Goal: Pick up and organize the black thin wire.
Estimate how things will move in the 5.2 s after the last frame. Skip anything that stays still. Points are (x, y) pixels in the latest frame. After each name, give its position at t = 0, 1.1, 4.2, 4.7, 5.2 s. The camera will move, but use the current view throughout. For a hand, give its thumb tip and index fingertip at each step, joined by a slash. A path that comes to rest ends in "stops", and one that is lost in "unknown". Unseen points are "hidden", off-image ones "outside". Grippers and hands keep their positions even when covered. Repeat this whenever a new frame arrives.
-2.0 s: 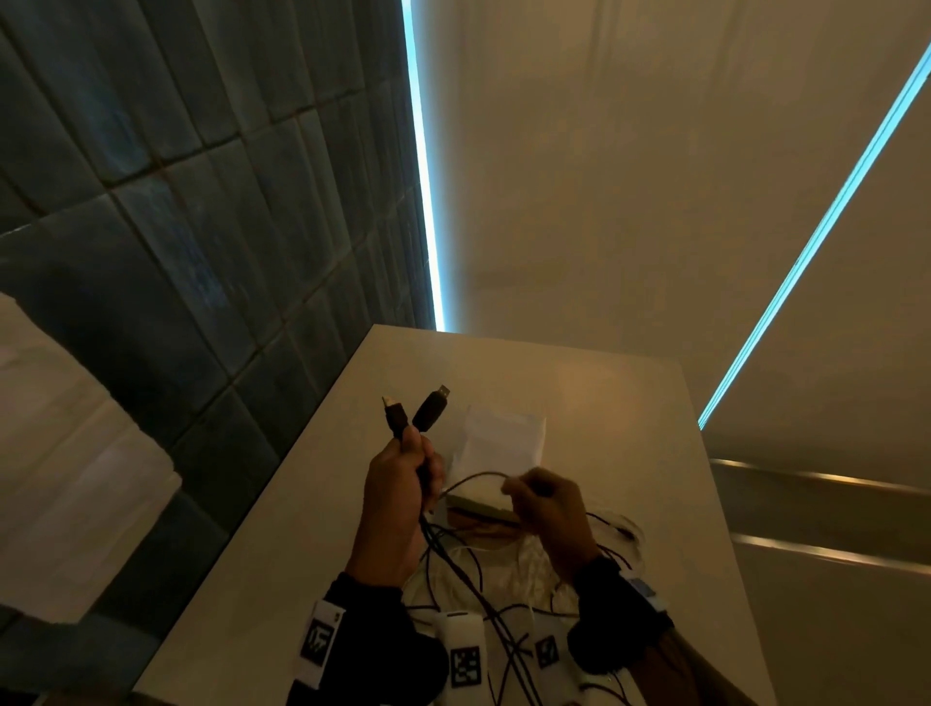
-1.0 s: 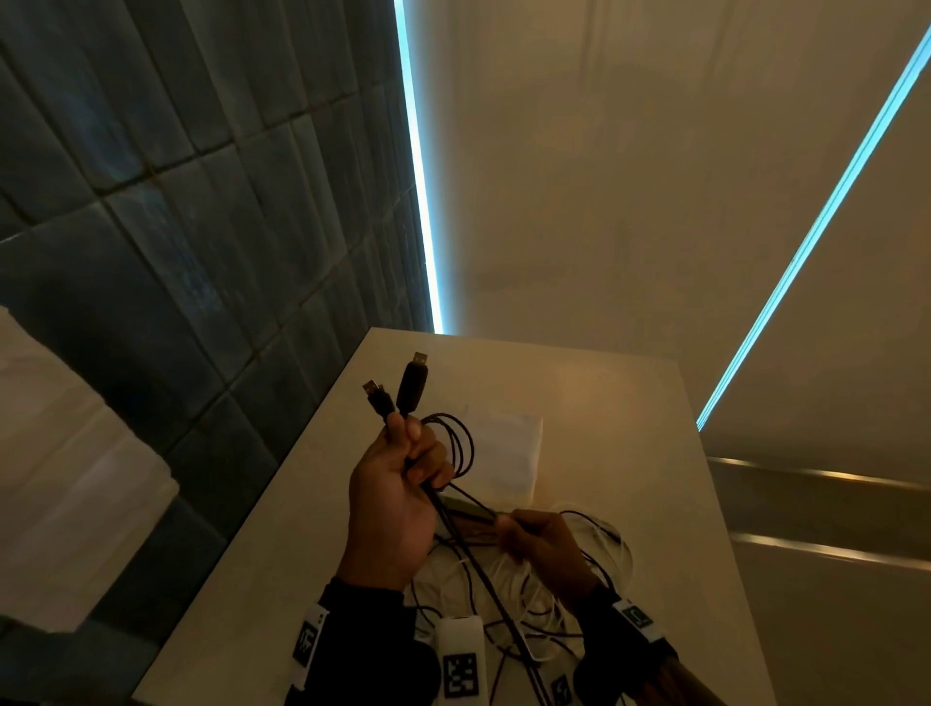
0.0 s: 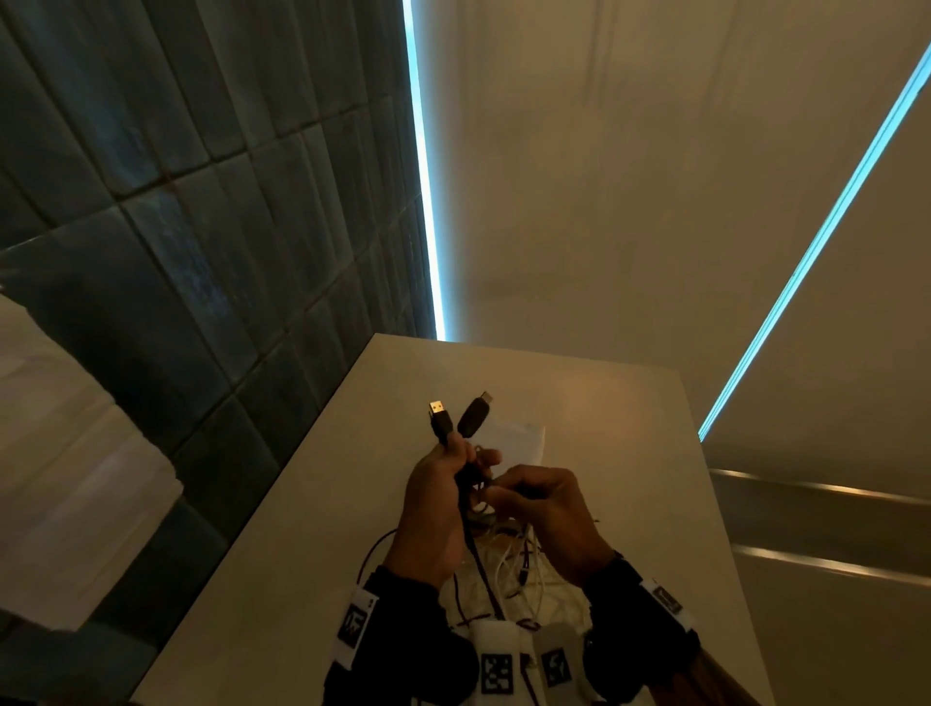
bundle of USB cables: (460, 451) (406, 464) (493, 457) hidden hidden
thin black wire: (482, 482) (460, 498) (565, 559) hidden hidden
left hand: (451, 433)/(472, 461) (402, 448)/(420, 473) (490, 443)/(515, 461) unknown
right hand: (494, 493)/(491, 501) (516, 504)/(515, 518) (694, 580)/(682, 599) unknown

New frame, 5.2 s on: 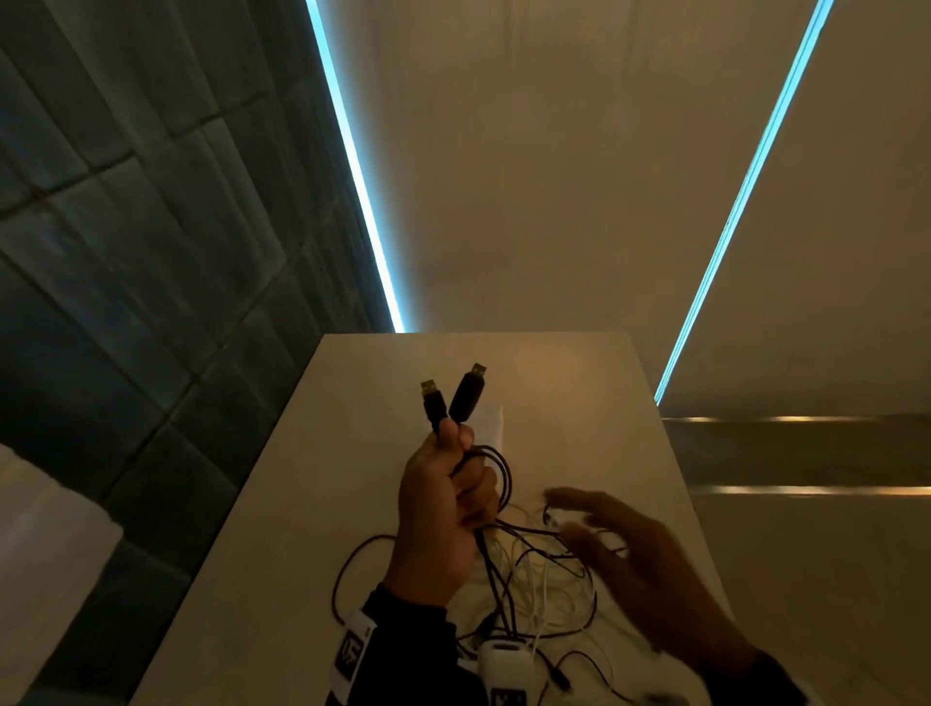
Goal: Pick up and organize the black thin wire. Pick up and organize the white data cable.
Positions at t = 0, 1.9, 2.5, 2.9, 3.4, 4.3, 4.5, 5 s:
bundle of USB cables: hidden (406, 398) (415, 426) (460, 446) (437, 431) (366, 451) (381, 451) (368, 434)
white data cable: (541, 579) (541, 579) (540, 521) (500, 444) (457, 462) (432, 475) (410, 472) (416, 499)

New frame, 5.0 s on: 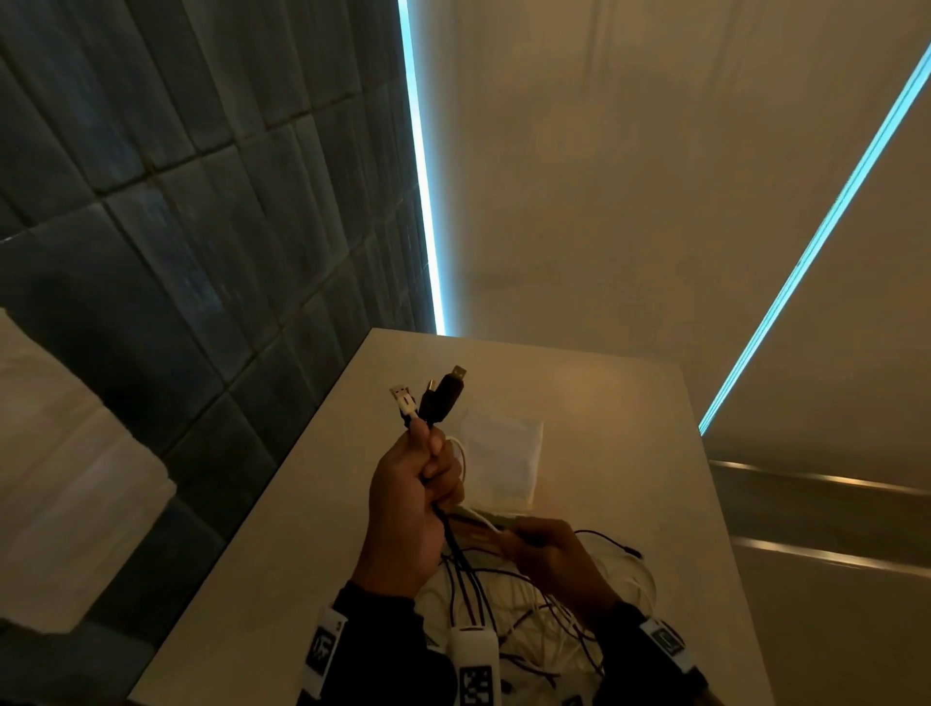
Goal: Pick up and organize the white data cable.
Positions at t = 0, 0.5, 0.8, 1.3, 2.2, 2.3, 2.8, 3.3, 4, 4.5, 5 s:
bundle of USB cables: (423, 431) (416, 432) (419, 444) (443, 436) (422, 432) (421, 434) (432, 436) (419, 433) (426, 438) (420, 431) (398, 435)
white data cable: (464, 502) (457, 511) (462, 525) (480, 492) (463, 503) (461, 504) (466, 489) (464, 488) (481, 452) (471, 467) (448, 469)
left hand: (418, 421)/(438, 453) (408, 419)/(428, 452) (418, 435)/(436, 460) (436, 421)/(452, 449) (417, 421)/(435, 452) (418, 422)/(437, 451) (427, 422)/(448, 447) (414, 420)/(434, 452) (423, 425)/(444, 453) (416, 415)/(437, 443) (394, 425)/(416, 457)
right hand: (499, 533)/(505, 558) (519, 554)/(527, 581) (545, 521)/(548, 545) (502, 525)/(509, 540) (545, 562)/(542, 580) (543, 528)/(539, 545) (495, 523)/(493, 534) (520, 551)/(517, 571) (543, 469)/(533, 476) (510, 520)/(502, 539) (527, 555)/(524, 585)

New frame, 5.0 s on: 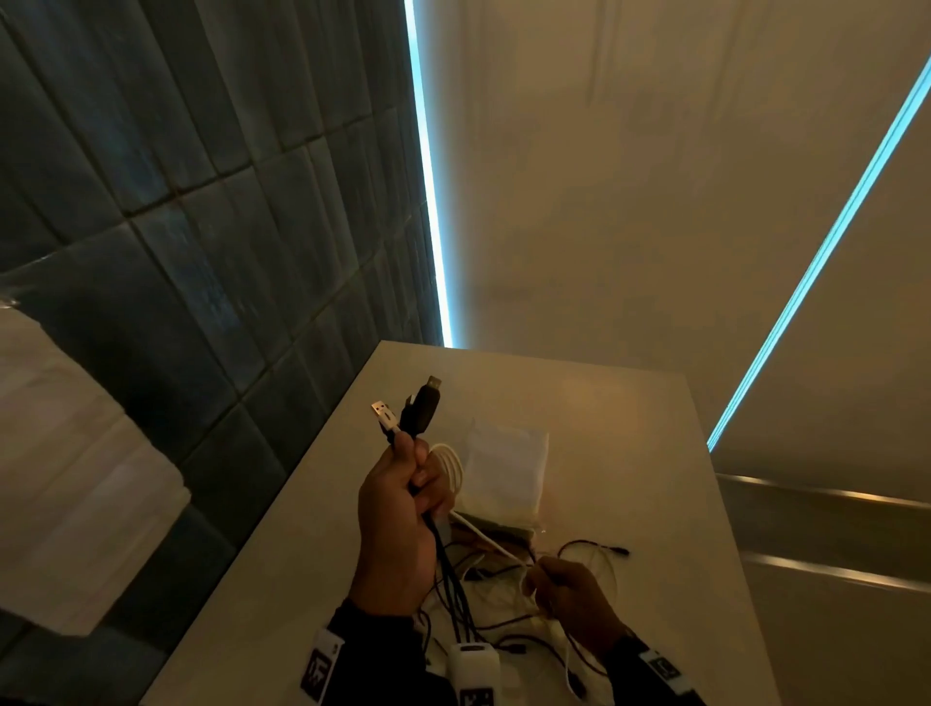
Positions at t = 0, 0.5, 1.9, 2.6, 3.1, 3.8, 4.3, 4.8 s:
bundle of USB cables: (406, 443) (424, 465) (408, 452) (435, 450) (431, 443) (468, 471) (447, 438) (424, 432)
white data cable: (454, 477) (473, 516) (448, 502) (478, 481) (471, 476) (500, 465) (486, 472) (469, 467)
left hand: (401, 434)/(422, 464) (421, 453)/(441, 478) (407, 438)/(424, 462) (430, 435)/(450, 458) (426, 431)/(444, 461) (467, 457)/(485, 454) (443, 426)/(457, 456) (422, 418)/(435, 452)
right hand: (533, 566)/(530, 596) (537, 507)/(532, 517) (542, 541)/(546, 563) (518, 535)/(517, 564) (522, 566)/(525, 598) (533, 493)/(526, 500) (517, 523)/(515, 547) (519, 559)/(522, 588)

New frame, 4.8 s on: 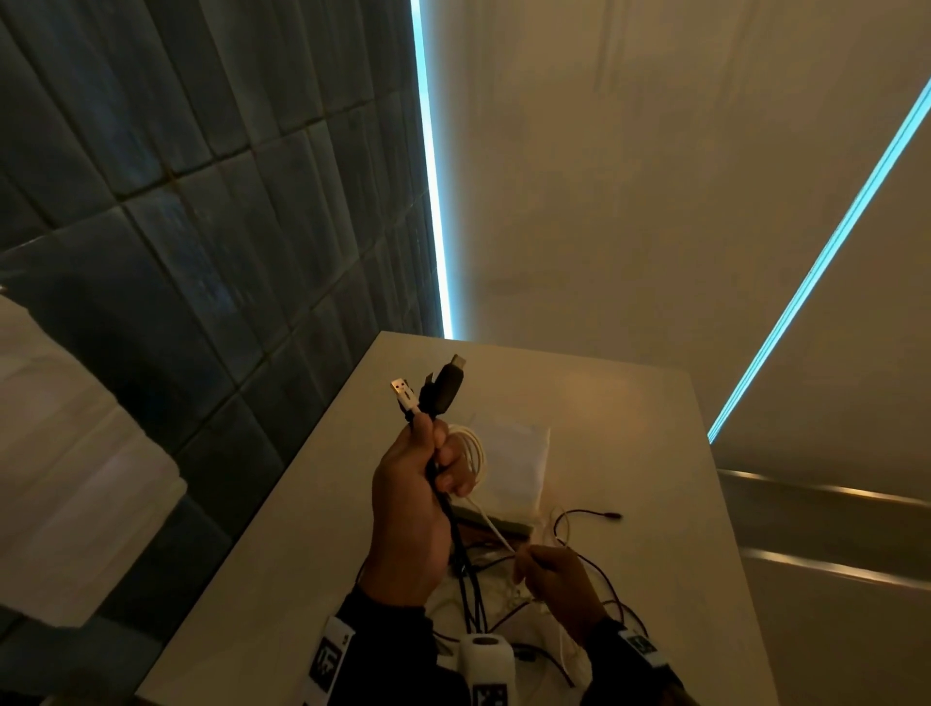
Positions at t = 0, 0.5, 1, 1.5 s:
bundle of USB cables: (426, 428) (461, 473) (449, 445) (425, 434)
white data cable: (471, 463) (490, 467) (493, 476) (474, 460)
left hand: (424, 414)/(437, 449) (460, 460)/(479, 463) (447, 432)/(464, 459) (421, 422)/(441, 456)
right hand: (519, 555)/(522, 585) (528, 484)/(523, 492) (525, 533)/(518, 554) (505, 524)/(505, 554)

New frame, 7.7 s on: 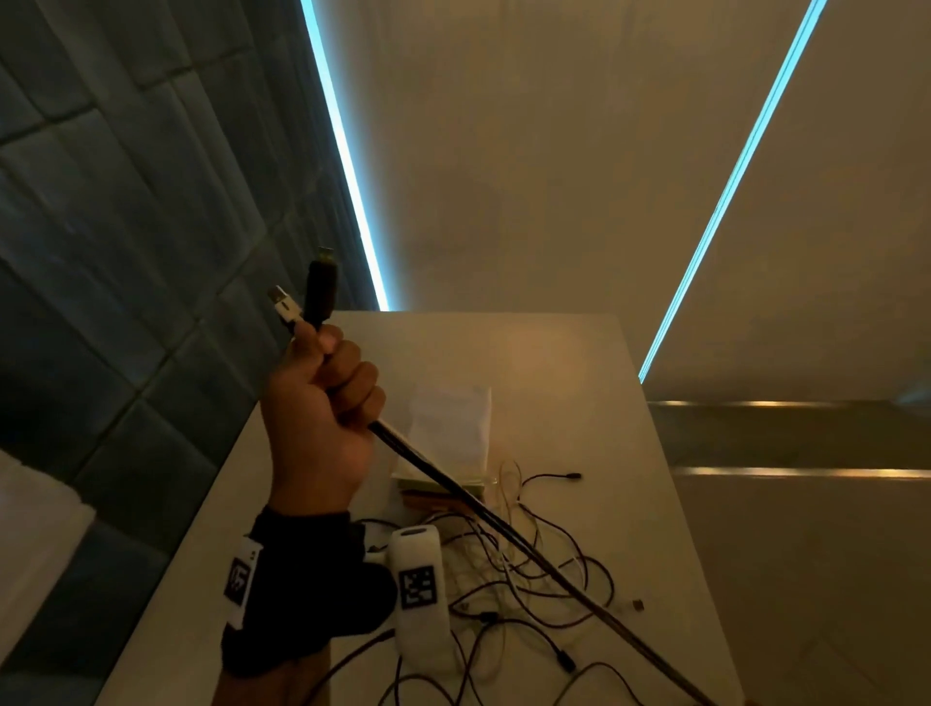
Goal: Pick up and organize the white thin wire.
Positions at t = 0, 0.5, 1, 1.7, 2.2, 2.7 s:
bundle of USB cables: hidden hidden hidden (354, 430) (314, 417) (279, 428)
white data cable: hidden hidden hidden (396, 535) (380, 509) (352, 535)
black data cable: (509, 622) (509, 622) (460, 553) (386, 451) (378, 477) (379, 501)

